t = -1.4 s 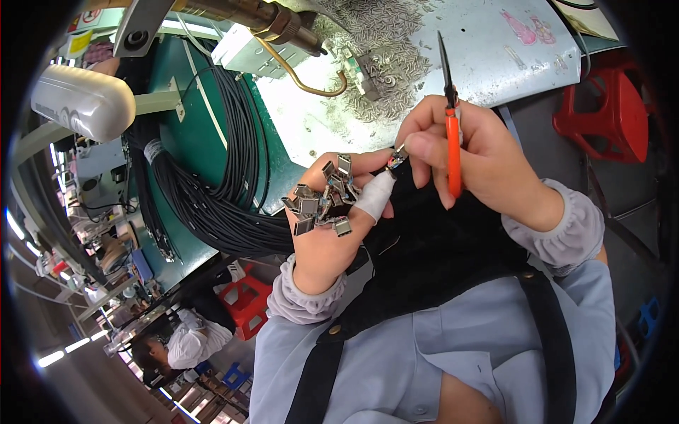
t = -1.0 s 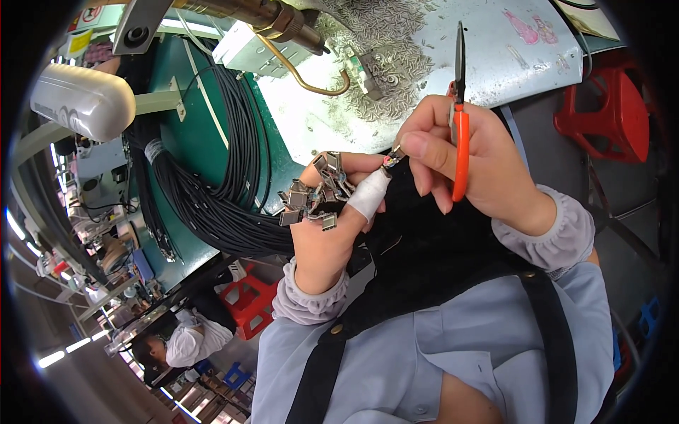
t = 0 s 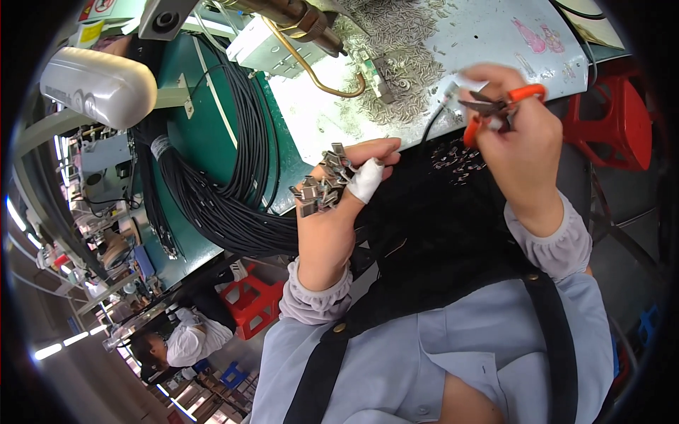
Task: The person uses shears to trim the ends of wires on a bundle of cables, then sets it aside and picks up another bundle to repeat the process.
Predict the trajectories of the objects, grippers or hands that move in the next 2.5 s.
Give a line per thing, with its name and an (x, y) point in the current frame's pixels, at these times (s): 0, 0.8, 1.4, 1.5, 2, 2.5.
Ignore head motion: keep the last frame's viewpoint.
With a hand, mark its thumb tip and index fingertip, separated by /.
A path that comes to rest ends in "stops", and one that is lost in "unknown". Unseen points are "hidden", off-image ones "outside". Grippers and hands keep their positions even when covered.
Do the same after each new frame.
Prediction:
orange-handled shears: (499, 108) (440, 214) (440, 210) (442, 212) (415, 171) (420, 45)
bundle of black cables with metal connectors: (324, 184) (321, 189) (330, 186) (328, 181) (322, 189) (309, 85)
left hand: (383, 169)/(382, 148) (373, 176)/(372, 150) (384, 176)/(372, 158) (384, 177)/(373, 160) (376, 172)/(366, 157) (348, 84)/(346, 79)
right hand: (454, 111)/(457, 107) (404, 160)/(394, 148) (411, 162)/(403, 148) (411, 161)/(407, 147) (406, 187)/(432, 180) (393, 71)/(401, 74)

